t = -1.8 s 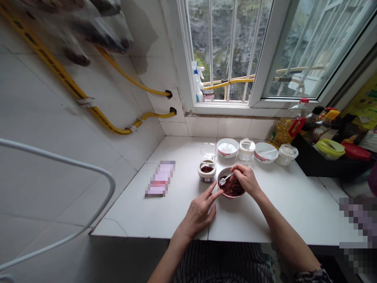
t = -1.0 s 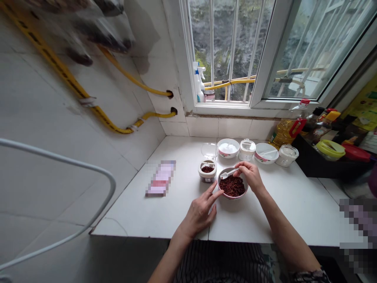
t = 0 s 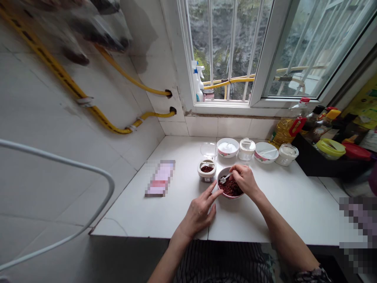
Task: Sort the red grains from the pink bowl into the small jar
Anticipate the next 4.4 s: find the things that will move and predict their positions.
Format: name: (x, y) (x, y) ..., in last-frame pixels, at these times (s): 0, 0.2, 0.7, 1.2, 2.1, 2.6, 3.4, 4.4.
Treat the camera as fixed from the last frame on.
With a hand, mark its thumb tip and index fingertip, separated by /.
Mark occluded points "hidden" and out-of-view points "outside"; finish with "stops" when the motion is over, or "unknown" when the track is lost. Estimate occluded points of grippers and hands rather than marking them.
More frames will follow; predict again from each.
small white plastic spoon: (227, 177) (226, 177) (229, 176) (216, 164) (231, 179) (232, 177) (231, 173) (229, 177)
right hand: (233, 171)/(228, 174) (234, 171)/(229, 174) (237, 169)/(233, 170) (226, 165)/(221, 164) (236, 172)/(232, 177) (238, 170)/(235, 173) (239, 165)/(236, 166) (235, 170)/(231, 174)

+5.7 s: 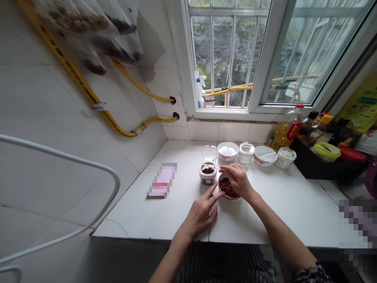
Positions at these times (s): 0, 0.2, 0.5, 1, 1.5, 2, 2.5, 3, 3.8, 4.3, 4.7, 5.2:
small white plastic spoon: (216, 168) (224, 166) (229, 178) (230, 176) (222, 166) (229, 171) (230, 177) (230, 177) (231, 177) (229, 180) (231, 177) (219, 165)
right hand: (225, 170)/(218, 169) (233, 166)/(227, 165) (236, 172)/(232, 175) (239, 170)/(235, 171) (232, 162)/(229, 163) (238, 166)/(233, 167) (236, 171)/(233, 173) (238, 171)/(233, 173) (238, 171)/(234, 175) (235, 173)/(232, 176) (238, 171)/(234, 173) (229, 165)/(225, 165)

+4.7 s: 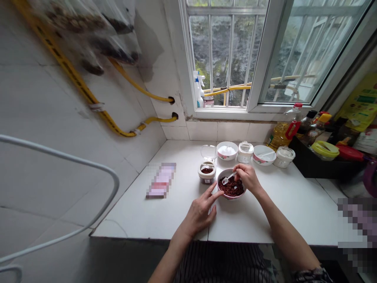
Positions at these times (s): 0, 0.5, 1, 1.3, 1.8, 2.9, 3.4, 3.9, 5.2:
small white plastic spoon: (230, 177) (218, 165) (229, 174) (229, 175) (228, 177) (215, 167) (228, 177) stops
right hand: (237, 170)/(233, 173) (228, 165)/(224, 165) (236, 169)/(232, 172) (236, 170)/(231, 172) (235, 172)/(231, 173) (226, 168)/(221, 169) (234, 171)/(230, 175) (237, 169)/(233, 171) (234, 172)/(230, 175)

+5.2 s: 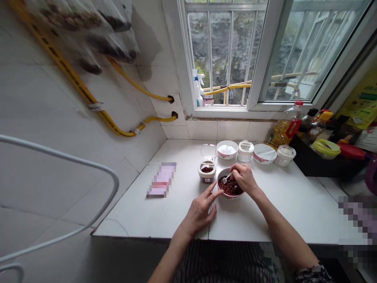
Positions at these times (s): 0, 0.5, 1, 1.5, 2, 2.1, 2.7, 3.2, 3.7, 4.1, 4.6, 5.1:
small white plastic spoon: (229, 176) (229, 175) (220, 165) (228, 170) (229, 175) (229, 175) (224, 163) (230, 170) (228, 175) (229, 175) (220, 166) (230, 171)
right hand: (234, 171)/(230, 174) (237, 169)/(233, 170) (232, 163)/(228, 163) (237, 166)/(231, 167) (237, 169)/(232, 171) (237, 169)/(233, 171) (233, 161)/(231, 161) (237, 165)/(232, 167) (236, 170)/(231, 171) (237, 169)/(232, 170) (234, 162)/(231, 162) (237, 166)/(232, 168)

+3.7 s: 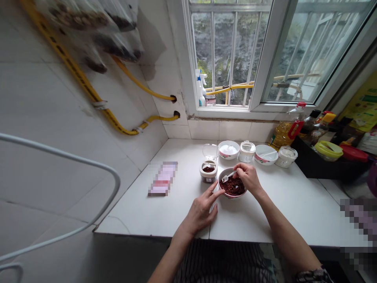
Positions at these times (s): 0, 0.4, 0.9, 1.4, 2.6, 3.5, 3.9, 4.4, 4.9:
small white plastic spoon: (230, 175) (231, 175) (222, 166) (232, 172) (231, 175) (230, 176) (222, 164) (231, 174) (231, 176)
right hand: (238, 170)/(233, 171) (239, 169)/(234, 170) (236, 162)/(233, 163) (239, 166)/(234, 168) (239, 169)/(234, 171) (239, 170)/(235, 171) (235, 162)/(231, 162) (238, 167)/(234, 170) (238, 171)/(234, 172)

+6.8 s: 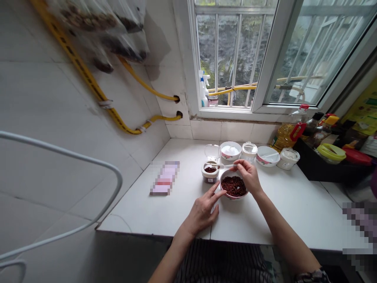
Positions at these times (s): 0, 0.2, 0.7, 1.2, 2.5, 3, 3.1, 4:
small white plastic spoon: (224, 166) (219, 167) (233, 175) (229, 180) (221, 165) (234, 176) (233, 179) (232, 179)
right hand: (237, 164)/(234, 164) (229, 168)/(224, 168) (241, 169)/(237, 171) (237, 173)/(233, 175) (230, 165)/(226, 165) (240, 170)/(237, 173) (238, 173)/(235, 176) (239, 172)/(236, 173)

